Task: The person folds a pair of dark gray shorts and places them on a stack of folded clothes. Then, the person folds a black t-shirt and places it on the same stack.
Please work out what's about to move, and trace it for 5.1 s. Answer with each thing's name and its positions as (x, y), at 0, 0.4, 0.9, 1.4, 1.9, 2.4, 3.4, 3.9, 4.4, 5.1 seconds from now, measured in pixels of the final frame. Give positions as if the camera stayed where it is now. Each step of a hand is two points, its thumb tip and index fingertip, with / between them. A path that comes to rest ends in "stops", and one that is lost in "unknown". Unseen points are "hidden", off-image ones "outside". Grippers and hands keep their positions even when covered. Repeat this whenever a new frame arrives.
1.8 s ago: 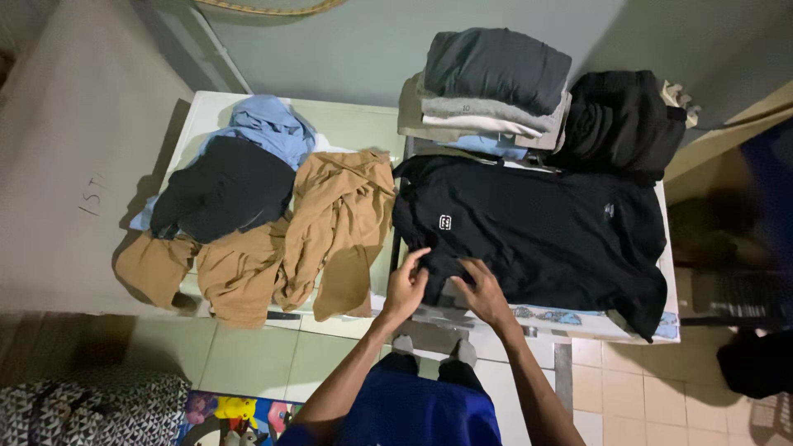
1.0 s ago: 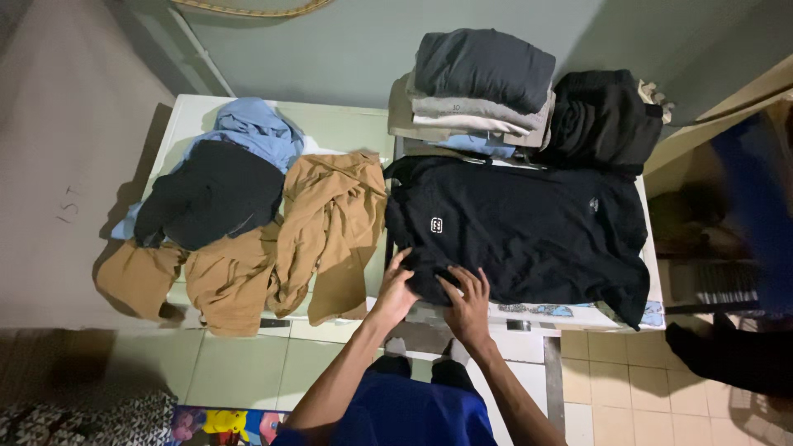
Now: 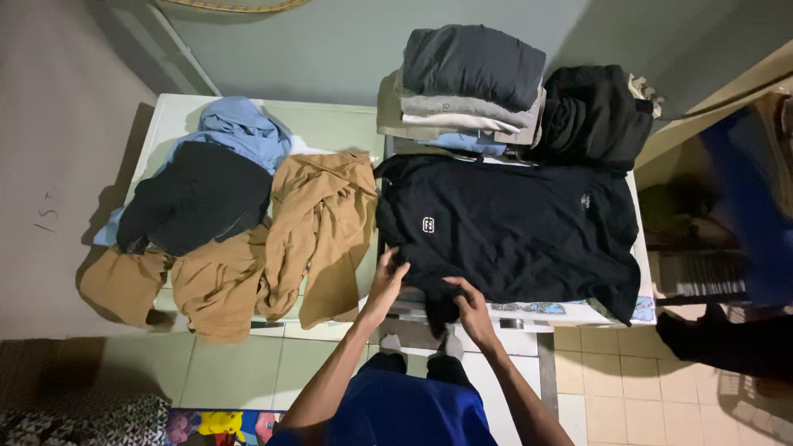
black t-shirt with small white logo: (508, 232) (508, 235) (508, 235) (516, 233) (519, 236) (521, 245) (533, 246) (526, 259) (533, 251) (550, 272)
left hand: (406, 265)/(402, 250) (402, 253)/(399, 246) (426, 245)/(424, 221) (438, 229)/(433, 203) (468, 257)/(463, 224) (448, 267)/(432, 230) (482, 247)/(468, 227) (471, 191)/(482, 175) (452, 177)/(448, 170) (473, 233)/(472, 225)
right hand: (457, 301)/(444, 282) (446, 307)/(438, 302) (450, 282)/(466, 244) (447, 292)/(468, 240) (535, 264)/(561, 241) (555, 284)/(587, 263) (594, 267)/(612, 257) (632, 207)/(638, 188) (650, 191)/(655, 188) (684, 252)/(690, 245)

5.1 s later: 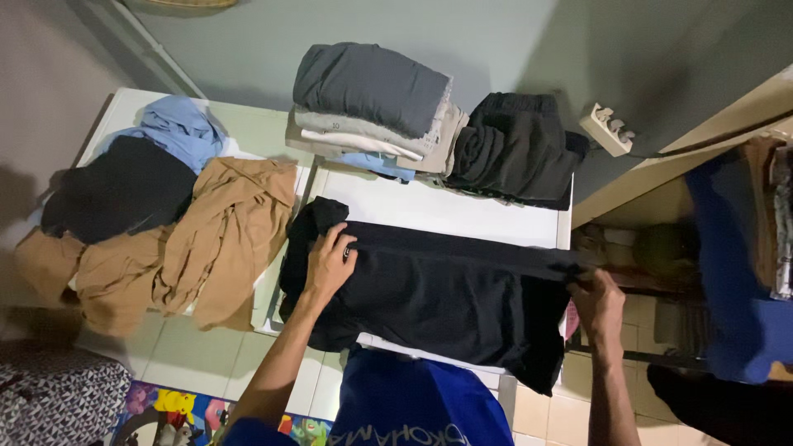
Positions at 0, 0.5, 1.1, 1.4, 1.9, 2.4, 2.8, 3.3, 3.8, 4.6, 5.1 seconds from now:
black t-shirt with small white logo: (428, 294) (430, 299) (425, 276) (421, 269) (406, 266) (387, 258) (386, 259) (387, 257) (393, 259) (405, 256) (405, 255)
left hand: (352, 248)/(351, 240) (383, 276)/(371, 246) (388, 259)/(381, 229) (335, 240)/(337, 223) (314, 219)/(303, 196) (332, 190)/(331, 154) (314, 180)/(312, 181) (287, 251)/(289, 232) (303, 266)/(305, 252) (305, 202)/(303, 195) (304, 207)/(297, 183)
right hand: (573, 283)/(580, 275) (511, 283)/(529, 265) (505, 255)/(526, 228) (444, 246)/(445, 229) (319, 196)/(330, 191) (342, 178)/(338, 165) (339, 182)/(350, 174) (312, 255)/(317, 247) (321, 266)/(325, 247) (363, 212)/(375, 210) (375, 217)/(380, 210)

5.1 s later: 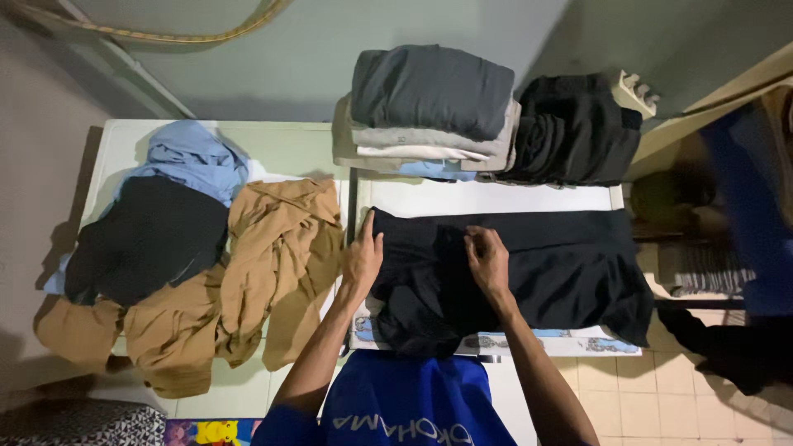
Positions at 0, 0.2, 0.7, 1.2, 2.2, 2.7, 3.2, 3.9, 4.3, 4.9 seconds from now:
black t-shirt with small white logo: (506, 273) (503, 274) (509, 272) (507, 249) (522, 252) (525, 255) (516, 261) (508, 260) (515, 261) (523, 263)
left hand: (382, 233)/(371, 209) (400, 238)/(397, 220) (495, 258)/(477, 231) (467, 229)/(454, 202) (628, 292)/(621, 259) (578, 310)/(576, 293) (480, 308)/(489, 286) (473, 310)/(472, 297) (472, 314)/(480, 298) (521, 300)/(522, 290)
right hand: (467, 237)/(471, 229) (494, 249)/(495, 242) (575, 266)/(600, 236) (557, 249)/(578, 221) (649, 253)/(655, 245) (631, 306)/(653, 290) (638, 314)/(642, 297) (633, 317)/(640, 317) (646, 321)/(650, 324) (660, 301)/(658, 308)

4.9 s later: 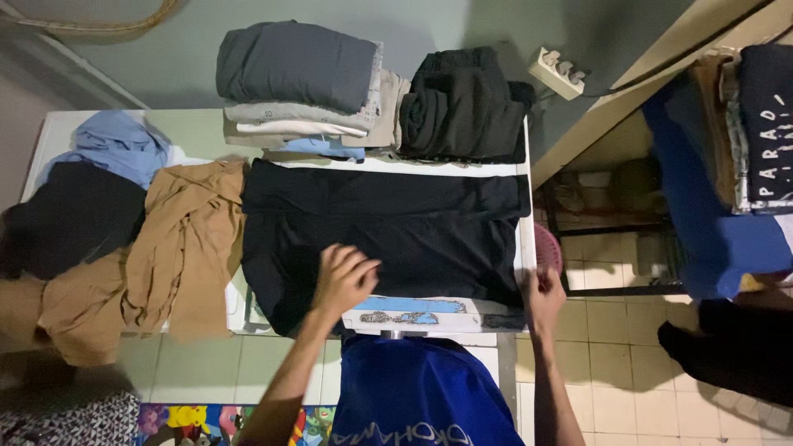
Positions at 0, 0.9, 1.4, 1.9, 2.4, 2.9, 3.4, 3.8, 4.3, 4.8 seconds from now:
black t-shirt with small white logo: (384, 235) (391, 228) (393, 226) (397, 228) (389, 228) (378, 220) stops
left hand: (374, 272)/(376, 262) (500, 213)/(500, 183) (502, 223)/(503, 186) (466, 215)/(468, 198) (384, 233)/(370, 204) (373, 214)/(360, 187) (397, 233)/(395, 226) (417, 276)/(422, 270) (426, 277)/(423, 265) (392, 276)/(397, 262)
right hand: (531, 270)/(532, 278) (518, 211)/(530, 211) (519, 212)/(526, 211) (527, 213)/(531, 213) (492, 223)/(505, 199) (448, 219)/(463, 190) (449, 238)/(452, 219) (469, 284)/(463, 266) (475, 279)/(472, 259) (508, 279)/(504, 264)

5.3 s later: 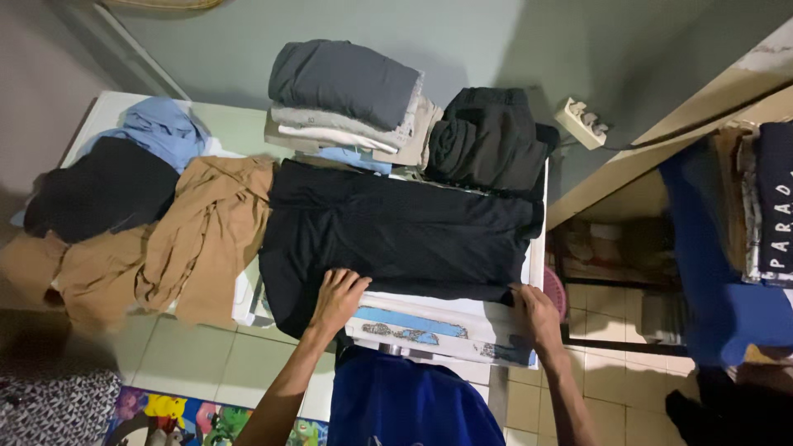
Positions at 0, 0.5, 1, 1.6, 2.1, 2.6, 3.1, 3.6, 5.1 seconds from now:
left hand: (362, 288)/(368, 279) (380, 298)/(375, 285) (422, 300)/(423, 288) (438, 287)/(434, 287) (462, 290)/(459, 288) (463, 298)/(460, 298) (426, 303)/(437, 288) (377, 304)/(378, 290) (364, 234)/(363, 230)
right hand: (517, 299)/(517, 294) (513, 307)/(516, 289) (519, 300)/(545, 272) (521, 293)/(533, 284) (541, 290)/(540, 285) (552, 296)/(551, 289) (487, 311)/(500, 297) (483, 340)/(495, 312) (514, 260)/(515, 248)

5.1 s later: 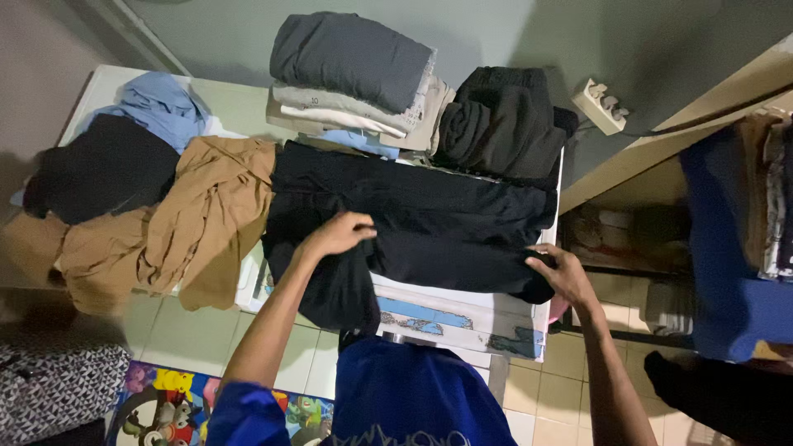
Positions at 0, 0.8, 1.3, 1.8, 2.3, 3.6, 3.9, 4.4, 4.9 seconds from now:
black t-shirt with small white logo: (409, 229) (409, 231) (404, 225) (406, 235) (397, 239) (365, 201) (364, 203) (356, 202) (347, 195)
left hand: (373, 234)/(372, 229) (384, 220)/(380, 207) (419, 244)/(420, 213) (410, 265)/(409, 251) (351, 314)/(352, 305) (293, 158)/(290, 154) (289, 152)/(286, 147) (283, 164)/(281, 156) (251, 204)/(247, 196)
right hand: (529, 264)/(530, 252) (518, 244)/(540, 229) (448, 251)/(464, 220) (452, 266)/(460, 238) (367, 311)/(356, 296) (330, 171)/(333, 158) (336, 163)/(343, 158) (334, 155)/(338, 152) (313, 201)/(312, 194)

